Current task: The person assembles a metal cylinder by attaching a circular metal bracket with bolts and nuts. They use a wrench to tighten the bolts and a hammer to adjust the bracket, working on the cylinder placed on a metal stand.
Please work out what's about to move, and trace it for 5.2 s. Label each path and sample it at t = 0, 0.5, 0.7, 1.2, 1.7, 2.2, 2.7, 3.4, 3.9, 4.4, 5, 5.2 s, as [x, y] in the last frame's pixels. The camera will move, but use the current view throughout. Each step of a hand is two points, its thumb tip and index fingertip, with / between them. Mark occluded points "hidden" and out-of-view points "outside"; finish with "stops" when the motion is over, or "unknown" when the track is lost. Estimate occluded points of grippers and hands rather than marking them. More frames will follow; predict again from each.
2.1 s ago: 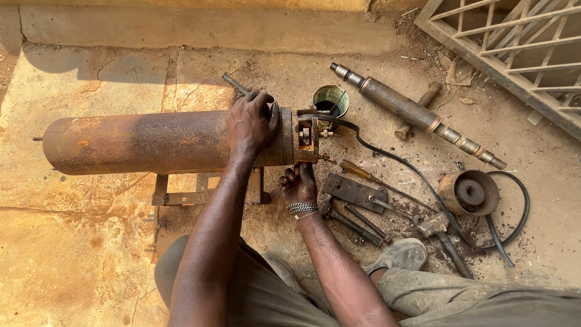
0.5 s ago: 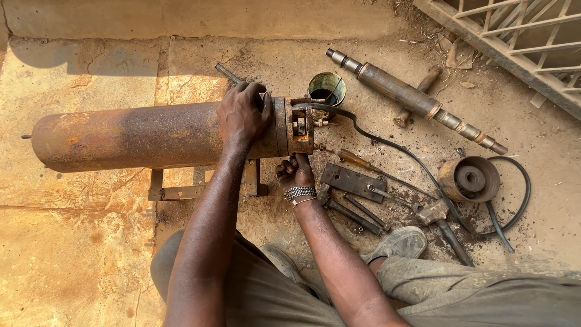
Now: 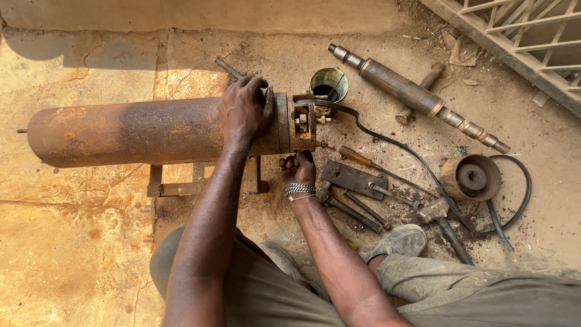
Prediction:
rusty metal cylinder with end bracket: [172, 130] [192, 131] [193, 131] [164, 131] stops
silver combination wrench: [391, 194] [391, 194] [409, 202] [390, 134] [288, 167] [319, 109] [308, 88] [289, 164] [324, 88] [340, 95] [286, 145] [301, 73]
left hand: [270, 85]/[264, 84] [267, 84]/[263, 79] [266, 86]/[262, 83] [288, 98]/[282, 86] [293, 99]/[281, 91] [294, 97]/[282, 91] [292, 94]/[281, 89] stops
right hand: [297, 142]/[300, 150] [340, 182]/[342, 179] [379, 203]/[385, 184] [400, 123]/[389, 125] [317, 172]/[318, 165] [340, 95]/[333, 94] [326, 86]/[320, 89] [316, 163]/[320, 158] [339, 85]/[332, 88] [357, 89]/[346, 93] [312, 137]/[312, 133] [322, 76]/[318, 80]

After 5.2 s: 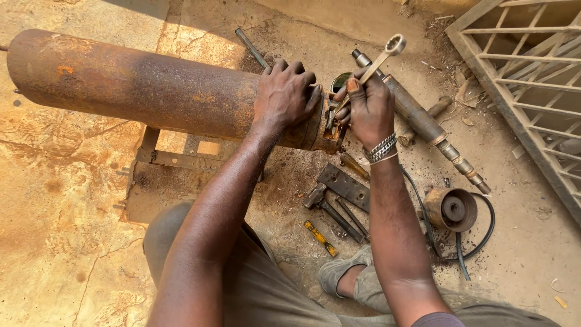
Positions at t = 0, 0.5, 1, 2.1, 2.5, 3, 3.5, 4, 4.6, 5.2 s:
rusty metal cylinder with end bracket: [176, 94] [176, 94] [181, 95] [180, 93] [185, 95] [192, 100] [182, 95] [184, 94] [179, 92] [185, 93]
silver combination wrench: [365, 78] [346, 163] [359, 72] [419, 92] [332, 184] [326, 173] [320, 160] [413, 132] [400, 150] [340, 106]
left hand: [317, 89]/[306, 85] [318, 88]/[306, 84] [318, 91]/[308, 86] [316, 86]/[309, 76] [340, 143]/[349, 95] [350, 138]/[362, 113] [344, 128]/[367, 94] [313, 125]/[317, 109] [320, 96]/[317, 101] [304, 102]/[302, 101]
right hand: [357, 82]/[350, 85] [339, 154]/[339, 150] [359, 71]/[352, 74] [402, 86]/[391, 83] [336, 160]/[328, 164] [337, 117]/[329, 109] [333, 152]/[324, 146] [414, 125]/[395, 129] [402, 138]/[384, 139] [318, 110]/[338, 99]

